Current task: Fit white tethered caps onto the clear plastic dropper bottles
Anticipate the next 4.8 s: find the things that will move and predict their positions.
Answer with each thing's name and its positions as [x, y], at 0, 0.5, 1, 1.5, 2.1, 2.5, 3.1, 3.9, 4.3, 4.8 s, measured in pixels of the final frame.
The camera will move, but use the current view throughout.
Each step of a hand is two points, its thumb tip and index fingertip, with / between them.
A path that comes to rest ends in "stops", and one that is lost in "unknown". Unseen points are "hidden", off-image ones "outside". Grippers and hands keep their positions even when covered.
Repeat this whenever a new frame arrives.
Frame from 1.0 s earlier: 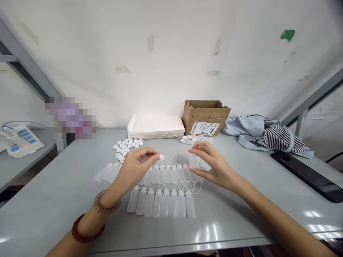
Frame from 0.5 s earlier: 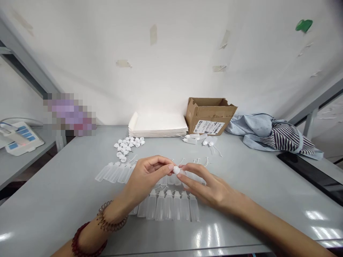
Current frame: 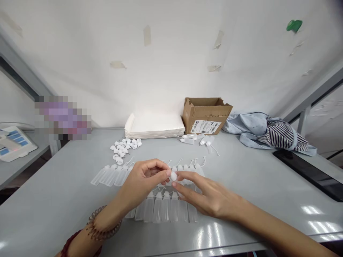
clear plastic dropper bottle: [180, 183] [181, 183] [180, 181] [184, 178] [186, 181] stops
white dropper cap: [174, 176] [173, 175] [171, 175] [176, 176] [178, 180] stops
left hand: [172, 170]/[172, 176] [176, 175]/[172, 174] [173, 173]/[171, 173] [178, 177]/[176, 169] [180, 183]/[182, 180] [177, 183]/[185, 184] [181, 182]/[183, 186] [180, 184]/[184, 184] [180, 184]/[182, 189] [180, 179]/[175, 195]
right hand: [183, 193]/[176, 182] [185, 193]/[177, 193] [187, 192]/[178, 184] [195, 182]/[178, 177] [187, 186]/[177, 176] [188, 188]/[180, 176] [190, 185]/[180, 180] [188, 187]/[180, 178] [188, 187]/[179, 183] [188, 188]/[180, 185]

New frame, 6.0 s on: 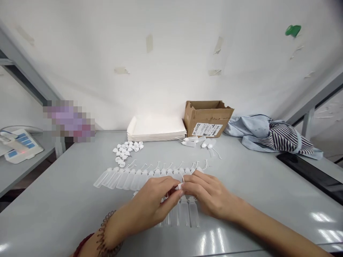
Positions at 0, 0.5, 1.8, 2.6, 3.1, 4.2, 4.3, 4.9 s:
clear plastic dropper bottle: [188, 188] [188, 185] [207, 150] [205, 153] [205, 154] [201, 147] stops
white dropper cap: [180, 186] [181, 184] [200, 148] [197, 152] [197, 152] [193, 147] stops
white dropper cap: hidden hidden hidden [147, 148] [152, 151] [153, 150] [154, 150] [157, 151]
left hand: [180, 191]/[174, 204] [180, 189]/[184, 189] [130, 152]/[135, 150] [150, 156]/[151, 153] [154, 159]/[155, 156] [155, 159]/[155, 154] [155, 158]/[155, 153] [159, 156]/[160, 156]
right hand: [193, 188]/[182, 189] [194, 185]/[183, 185] [204, 150]/[200, 148] [205, 156]/[201, 158] [211, 159]/[203, 163] [208, 153]/[198, 154] [207, 153]/[197, 156] [202, 171]/[202, 166]

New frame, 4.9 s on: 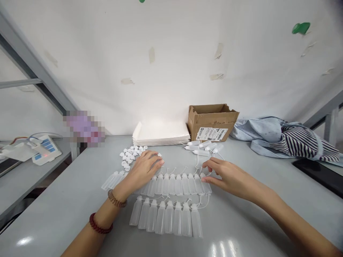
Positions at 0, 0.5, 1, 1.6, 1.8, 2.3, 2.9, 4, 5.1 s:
clear plastic dropper bottle: [206, 185] [206, 185] [208, 182] [195, 180] [191, 184] [190, 191] [187, 185] [187, 178] [191, 178]
white dropper cap: [160, 156] [163, 158] [164, 160] [183, 167] [182, 168] [182, 174] [176, 175] [176, 175] [180, 179]
left hand: [161, 160]/[163, 161] [164, 160]/[164, 160] [165, 161]/[164, 162] [187, 167]/[186, 166] [183, 168]/[185, 168] [183, 172]/[184, 178] [178, 172]/[175, 179] [179, 169]/[176, 187] [180, 181]/[182, 186]
right hand: [203, 177]/[204, 172] [207, 201]/[201, 176] [206, 193]/[202, 174] [195, 187]/[188, 167] [193, 195]/[186, 169] [194, 206]/[184, 177] [201, 190]/[186, 176] [199, 190]/[189, 174] [195, 178]/[191, 178]

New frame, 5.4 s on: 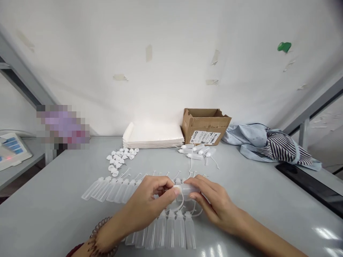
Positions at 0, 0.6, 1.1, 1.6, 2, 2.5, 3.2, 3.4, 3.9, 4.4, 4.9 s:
clear plastic dropper bottle: [188, 190] [188, 191] [190, 190] [208, 148] [212, 150] [207, 152] [207, 152] [207, 152] [207, 152] hidden hidden
white dropper cap: [176, 189] [178, 191] [179, 189] [199, 149] [203, 152] [197, 152] [197, 152] [197, 152] [197, 152] hidden hidden
clear plastic dropper bottle: hidden hidden hidden [194, 190] [194, 190] [194, 190] [193, 191] [193, 192] [195, 187] [186, 192] [182, 195]
white dropper cap: hidden hidden hidden hidden hidden hidden [131, 160] [131, 162] [134, 158] [173, 174] [174, 175]
left hand: [179, 188]/[174, 205] [178, 193]/[174, 204] [181, 188]/[175, 204] [154, 157]/[153, 155] [129, 148]/[130, 154] [133, 155]/[132, 157] [133, 160]/[133, 162] [132, 161]/[129, 169] [136, 160]/[135, 162] [177, 174]/[176, 176] [177, 173]/[178, 177]
right hand: [193, 195]/[183, 187] [188, 188]/[190, 201] [188, 195]/[187, 197] [207, 150]/[204, 152] [211, 151]/[206, 147] [197, 173]/[191, 174] [196, 202]/[187, 180] [198, 204]/[187, 183] [198, 199]/[189, 177] [192, 203]/[183, 182] [193, 206]/[184, 201]

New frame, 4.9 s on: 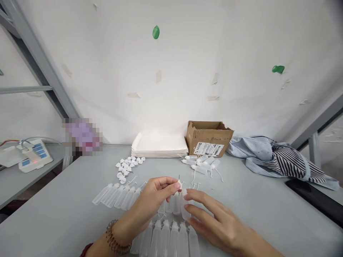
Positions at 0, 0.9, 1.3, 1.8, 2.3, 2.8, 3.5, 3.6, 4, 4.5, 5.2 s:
clear plastic dropper bottle: [185, 205] [186, 207] [185, 202] [188, 192] [190, 190] [191, 194] [196, 203] [196, 204] [195, 201] [192, 201] [197, 203]
white dropper cap: [178, 185] [181, 189] [178, 187] [175, 183] [176, 183] [180, 190] [182, 194] [183, 196] [182, 193] [180, 193] [185, 200]
left hand: [181, 183]/[182, 186] [184, 188]/[184, 195] [180, 186]/[181, 193] [177, 181]/[179, 183] [178, 179]/[180, 183] [182, 188]/[184, 191] [182, 198]/[188, 196] [183, 199]/[188, 197] [185, 193]/[190, 195] [181, 187]/[176, 202] [180, 204]/[189, 207]
right hand: [196, 216]/[187, 210] [196, 216]/[191, 219] [197, 221]/[186, 216] [196, 206]/[189, 184] [200, 202]/[189, 196] [203, 203]/[195, 197] [195, 193]/[192, 213] [194, 193]/[189, 211] [193, 190]/[190, 207] [193, 193]/[195, 218] [193, 192]/[205, 211]

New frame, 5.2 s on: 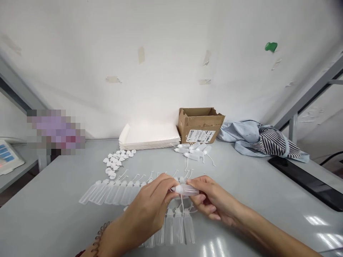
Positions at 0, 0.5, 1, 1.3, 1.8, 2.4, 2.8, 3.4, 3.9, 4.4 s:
clear plastic dropper bottle: [190, 190] [184, 185] [184, 188] [185, 185] [199, 148] [198, 152] stops
white dropper cap: [178, 188] [171, 183] [173, 187] [175, 184] [192, 149] stops
white dropper cap: hidden hidden hidden hidden hidden hidden hidden [133, 156] [143, 156] [147, 157]
left hand: [173, 193]/[182, 195] [171, 182]/[173, 191] [176, 187]/[180, 193] [177, 183]/[179, 189] [153, 156]/[153, 155] [128, 154]/[127, 154] [128, 158]/[129, 152] [135, 157]/[134, 158] [143, 157]/[144, 157] [149, 158]/[148, 159]
right hand: [186, 179]/[199, 196] [187, 191]/[181, 180] [184, 189]/[184, 201] [186, 183]/[185, 194] [201, 151]/[198, 147] [195, 176]/[185, 174] [188, 183]/[179, 180] [187, 187]/[179, 177] [182, 205]/[175, 178] [184, 200]/[177, 177]

